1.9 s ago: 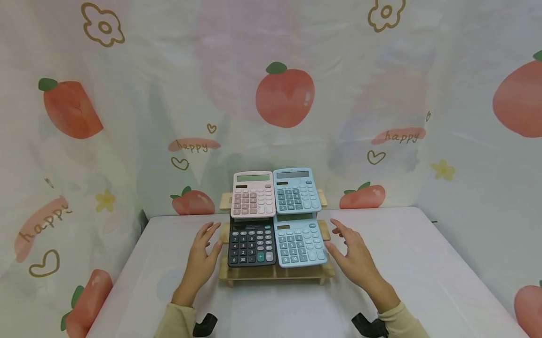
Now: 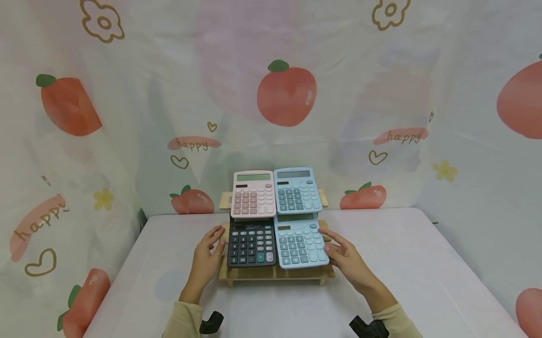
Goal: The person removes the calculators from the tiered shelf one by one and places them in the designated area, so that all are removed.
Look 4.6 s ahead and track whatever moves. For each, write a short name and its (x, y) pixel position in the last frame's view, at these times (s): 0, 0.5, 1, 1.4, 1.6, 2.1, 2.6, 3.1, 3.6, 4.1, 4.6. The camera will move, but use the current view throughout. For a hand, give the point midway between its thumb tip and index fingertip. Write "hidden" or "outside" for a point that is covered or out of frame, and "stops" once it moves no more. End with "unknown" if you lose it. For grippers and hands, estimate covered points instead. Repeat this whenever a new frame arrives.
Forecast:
light blue calculator: (302, 243) (306, 245) (313, 246) (322, 244) (328, 242) (336, 242) (348, 236) (360, 230) (356, 233) (353, 235) (352, 238)
right hand: (330, 236) (333, 237) (342, 238) (351, 236) (356, 234) (363, 231) (376, 229) (389, 225) (386, 231) (383, 236) (382, 237)

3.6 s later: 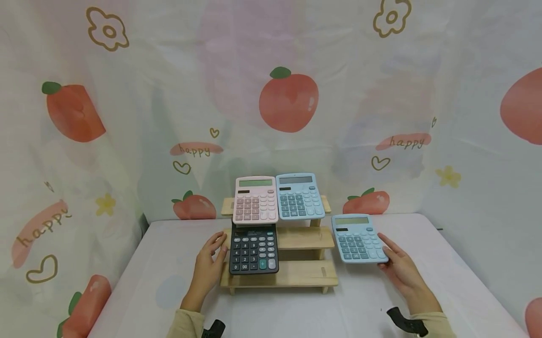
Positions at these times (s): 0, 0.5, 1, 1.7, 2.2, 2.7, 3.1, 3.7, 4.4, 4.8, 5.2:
light blue calculator: (359, 238) (356, 241) (356, 244) (356, 247) stops
right hand: (389, 237) (386, 242) (386, 243) (386, 245) (385, 244) (382, 245) (386, 242) (376, 238) (352, 238) (333, 243) (310, 250)

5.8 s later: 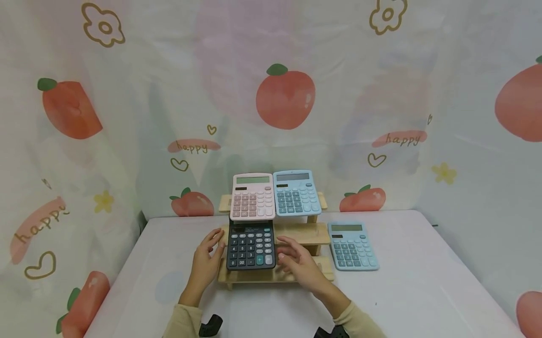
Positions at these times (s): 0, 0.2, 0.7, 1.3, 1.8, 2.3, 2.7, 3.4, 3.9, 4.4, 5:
black calculator: (251, 245) (251, 245) (251, 245) (251, 245) (255, 246) (261, 248) (267, 251) (282, 256) (297, 253) (311, 248) (336, 234)
right hand: (288, 244) (285, 243) (284, 242) (283, 241) (286, 245) (292, 247) (297, 250) (313, 253) (329, 247) (344, 241) (368, 232)

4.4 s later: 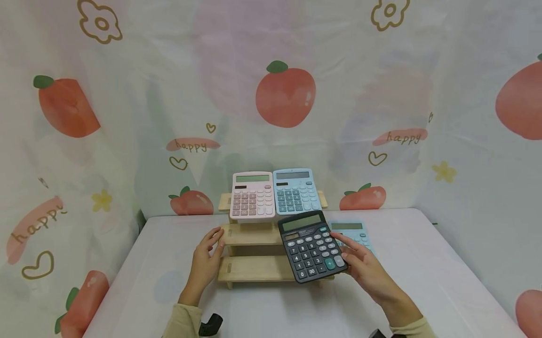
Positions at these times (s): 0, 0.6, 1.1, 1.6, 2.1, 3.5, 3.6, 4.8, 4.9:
black calculator: (312, 247) (336, 233) (357, 226) (369, 223) (374, 225) (389, 232) (390, 233) (398, 243) (399, 243)
right hand: (344, 240) (369, 231) (391, 227) (403, 225) (408, 225) (423, 235) (423, 236) (432, 241) (433, 243)

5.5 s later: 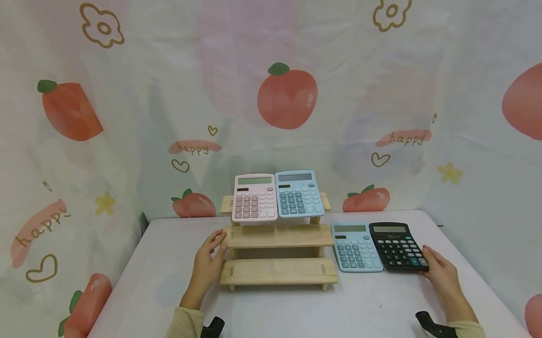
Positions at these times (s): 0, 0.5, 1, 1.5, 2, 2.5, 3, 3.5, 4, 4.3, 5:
right hand: (433, 245) (434, 243) (435, 243) (433, 236) (417, 234) (408, 233) (392, 231) (380, 225) (361, 218) (351, 215) (336, 208)

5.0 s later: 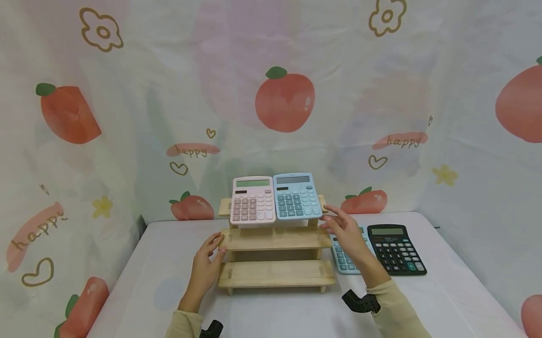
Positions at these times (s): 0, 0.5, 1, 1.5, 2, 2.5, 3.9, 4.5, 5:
light blue calculator: (297, 196) (297, 196) (297, 196) (298, 198) (307, 198) (314, 202) (332, 225) (346, 238) (357, 246)
right hand: (333, 210) (329, 205) (327, 204) (329, 206) (338, 207) (345, 211) (367, 234) (381, 248) (393, 257)

